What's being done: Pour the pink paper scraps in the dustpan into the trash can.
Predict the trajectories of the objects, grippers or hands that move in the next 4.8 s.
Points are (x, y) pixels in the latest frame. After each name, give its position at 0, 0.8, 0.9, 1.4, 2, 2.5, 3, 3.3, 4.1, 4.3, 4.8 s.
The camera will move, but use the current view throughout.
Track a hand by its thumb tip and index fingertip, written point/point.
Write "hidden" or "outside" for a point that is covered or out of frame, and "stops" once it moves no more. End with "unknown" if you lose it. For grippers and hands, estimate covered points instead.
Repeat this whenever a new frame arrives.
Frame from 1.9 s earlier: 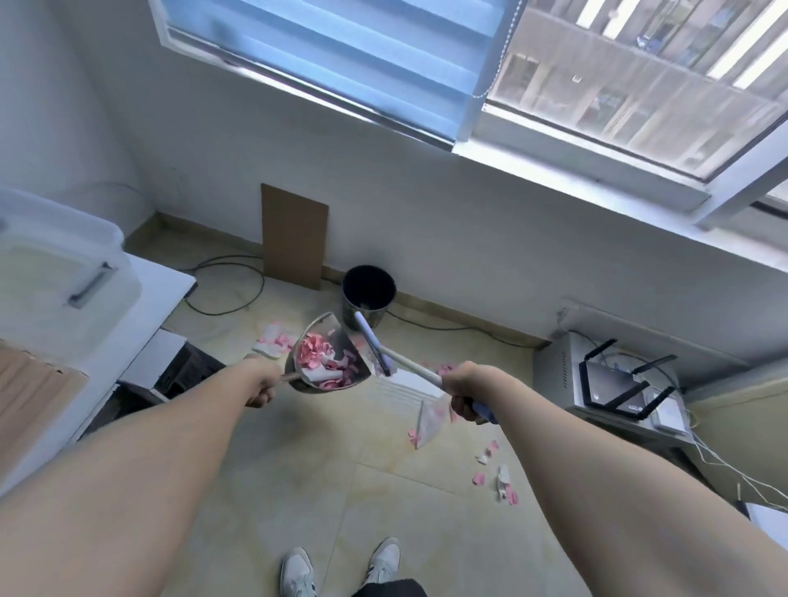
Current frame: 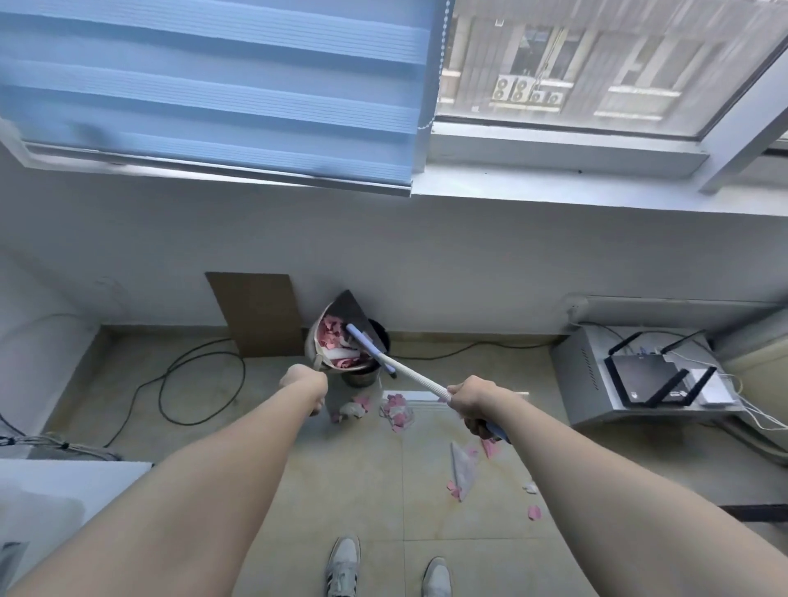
blue and white broom: (412, 375) (408, 382) (411, 382) (416, 389) (419, 398) (422, 399) (419, 396) (420, 396) (423, 388) stops
heap of pink paper scraps: (337, 343) (335, 340) (337, 339) (334, 335) (347, 338) (351, 345) (353, 355) (355, 354) (351, 345) (353, 355) (354, 359)
left hand: (316, 386)/(323, 390) (339, 382)/(345, 369) (342, 382)/(350, 363) (351, 387)/(358, 373) (354, 406)/(363, 399) (342, 404)/(349, 402) (335, 408)/(344, 406) (329, 405)/(338, 406) (325, 401)/(332, 405) (325, 403)/(332, 408) (329, 392)/(338, 391)
right hand: (457, 394)/(454, 402) (463, 418)/(443, 408) (463, 419)/(444, 414) (474, 426)/(455, 416) (469, 440)/(453, 428) (473, 440)/(456, 427) (471, 438)/(450, 421) (471, 438)/(450, 423) (475, 430)/(457, 412) (472, 426)/(457, 407) (467, 426)/(455, 407)

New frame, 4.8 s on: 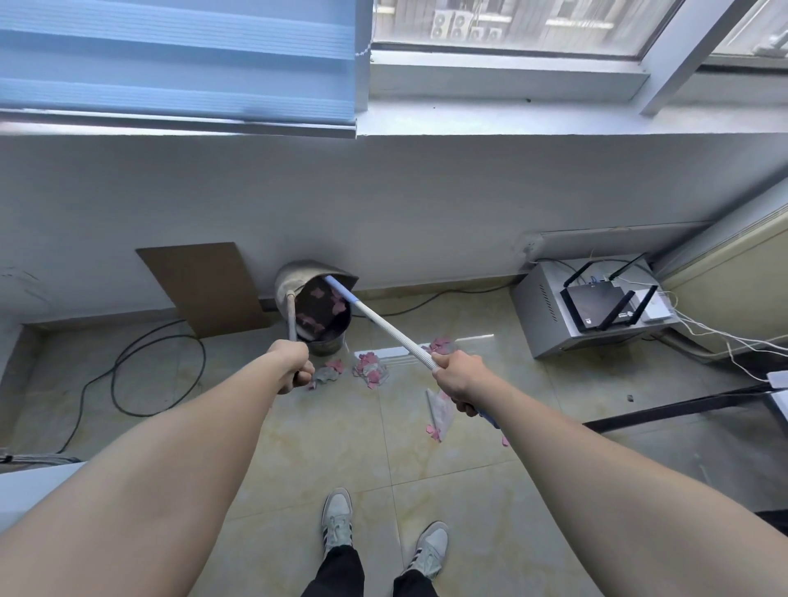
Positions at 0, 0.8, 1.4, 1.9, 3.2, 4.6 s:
gray long-handled dustpan: (313, 295) (315, 287) (297, 280) (304, 278) (313, 279) (313, 302)
blue and white broom: (395, 334) (369, 338) (363, 351) (350, 325) (397, 335) (430, 356)
left hand: (299, 355)/(308, 353) (293, 359)/(299, 360) (278, 346)/(285, 347) (273, 341)/(282, 334) (291, 349)/(297, 344) (309, 341)/(306, 360)
right hand: (445, 365)/(431, 350) (413, 370)/(404, 359) (417, 385)/(408, 382) (394, 355)/(385, 351) (445, 364)/(437, 355) (472, 391)/(462, 395)

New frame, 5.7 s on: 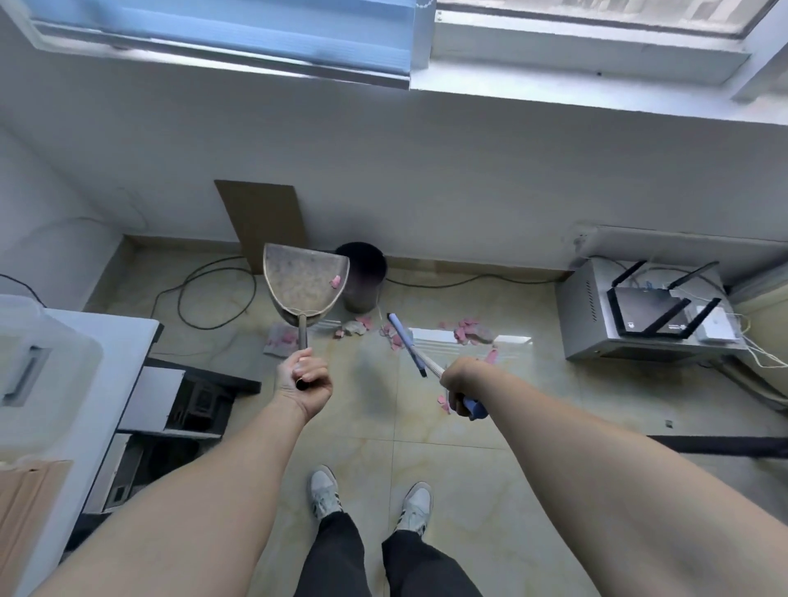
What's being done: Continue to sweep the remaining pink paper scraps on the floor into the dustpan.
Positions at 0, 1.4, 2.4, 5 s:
gray long-handled dustpan: (304, 282) (217, 347) (248, 356) (263, 360)
blue and white broom: (427, 362) (290, 315) (262, 291) (333, 318)
flat tissue with pink scraps: (282, 340) (282, 340) (282, 340) (325, 334)
left hand: (315, 351)/(304, 358) (226, 386)/(201, 393) (244, 379)/(246, 379) (222, 397)/(225, 387)
right hand: (458, 389)/(453, 400) (311, 309)/(309, 316) (298, 297)/(289, 303) (356, 332)/(357, 334)

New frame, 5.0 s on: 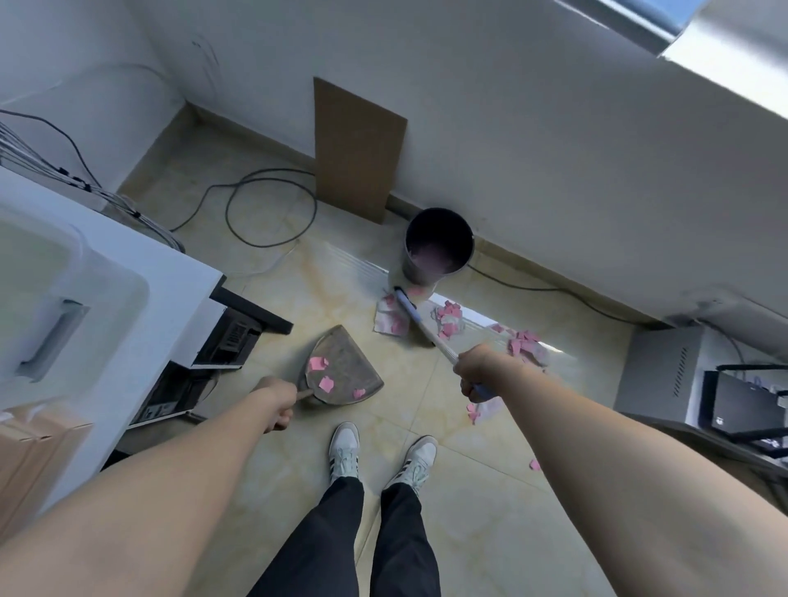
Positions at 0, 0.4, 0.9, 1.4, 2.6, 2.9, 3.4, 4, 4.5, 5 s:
gray long-handled dustpan: (340, 368) (341, 365) (342, 365) (324, 366) (332, 371) (335, 374) (339, 378) (343, 401) (341, 395) (353, 390)
blue and white broom: (435, 340) (423, 371) (446, 345) (428, 334) (441, 382) (445, 389) (477, 394) (467, 368) (408, 399) (430, 372)
flat tissue with pink scraps: (392, 316) (348, 380) (364, 358) (367, 328) (332, 385) (339, 388) (339, 388) (348, 405) (343, 404) (351, 395)
left hand: (282, 399)/(290, 394) (288, 398)/(295, 395) (287, 404)/(293, 401) (270, 412)/(275, 407) (279, 411)/(281, 396) (279, 411)/(281, 397) (278, 415)/(280, 403) (287, 421)/(295, 411) (277, 437)/(279, 426) (285, 432)/(290, 421)
right hand: (460, 372)/(459, 373) (489, 373)/(477, 372) (496, 365)/(488, 363) (462, 363)/(450, 358) (514, 387)/(490, 372) (524, 399)/(504, 382) (539, 406)/(533, 398) (508, 397)/(501, 398) (451, 414)/(448, 409) (473, 388)/(469, 390)

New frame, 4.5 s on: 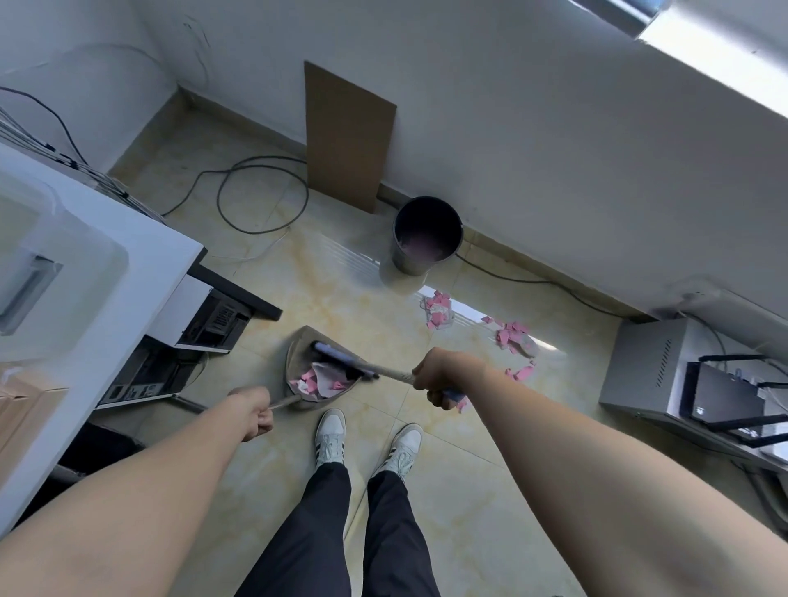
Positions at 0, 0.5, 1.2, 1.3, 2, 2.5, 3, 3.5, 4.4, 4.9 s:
gray long-handled dustpan: (320, 368) (332, 364) (408, 340) (424, 340) (464, 344) (474, 354) (497, 370) (515, 397) (507, 414) (517, 425)
blue and white broom: (385, 372) (406, 344) (515, 322) (528, 324) (526, 345) (565, 370) (628, 391) (621, 444) (575, 493) (600, 520)
flat tissue with pink scraps: (325, 380) (334, 373) (392, 350) (415, 356) (415, 356) (428, 366) (444, 372) (457, 393) hidden hidden
crumpled tissue with pink scraps: (437, 309) (437, 309) (437, 309) (437, 309) (416, 336) (409, 352) (418, 355) (433, 374) hidden hidden
triangular white tissue with pink scrap: (477, 391) (477, 391) (477, 391) (477, 391) (477, 391) (477, 391) (477, 391) (477, 391) (441, 393) (453, 399)
left hand: (256, 408)/(257, 395) (264, 403)/(269, 391) (340, 361)/(349, 351) (355, 362)/(364, 353) (411, 357)/(420, 349) (400, 376)/(414, 376) (431, 371)/(445, 368) (453, 372)/(464, 377) (456, 388)/(464, 398) (465, 397)/(473, 406)
right hand: (426, 386)/(425, 383) (448, 360)/(444, 362) (541, 362)/(530, 358) (548, 360)/(537, 357) (570, 363)/(559, 368) (616, 391)/(593, 391) (659, 419)/(648, 419) (644, 479)/(636, 462) (614, 541)/(608, 538) (630, 577)/(617, 561)

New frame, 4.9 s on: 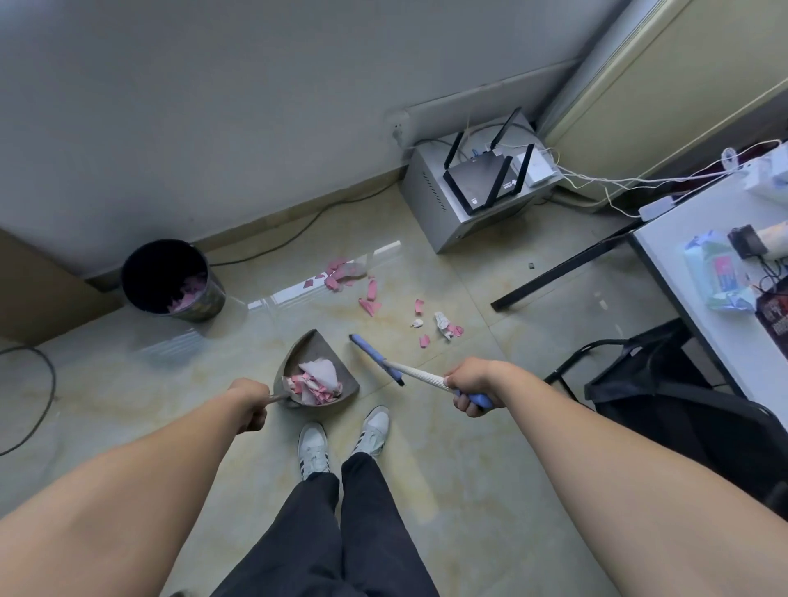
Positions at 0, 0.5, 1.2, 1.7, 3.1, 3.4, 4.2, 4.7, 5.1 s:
gray long-handled dustpan: (314, 372) (349, 354) (413, 336) (428, 327) (427, 327) (426, 328) (428, 339) (389, 313) (348, 299)
blue and white broom: (414, 372) (466, 347) (501, 320) (512, 314) (530, 304) (530, 321) (494, 337) (471, 297) (448, 267)
triangular white tissue with pink scrap: (320, 374) (347, 356) (404, 343) (429, 331) (429, 331) (429, 331) (425, 342) (391, 318) (349, 304)
small white and pink paper scraps: (445, 326) (445, 326) (445, 326) (458, 323) (430, 340) (430, 340) hidden hidden hidden
left hand: (252, 399)/(261, 401) (289, 381)/(298, 381) (367, 365)/(376, 366) (386, 356)/(397, 357) (379, 351)/(388, 355) (379, 352)/(387, 355) (374, 372)/(381, 373) (336, 356)/(344, 354) (293, 336)/(300, 331)
right hand: (455, 386)/(443, 385) (502, 367)/(485, 365) (530, 343)/(516, 342) (543, 342)/(525, 338) (556, 330)/(539, 325) (550, 344)/(541, 341) (543, 342)/(524, 344) (513, 311)/(497, 312) (477, 283)/(462, 285)

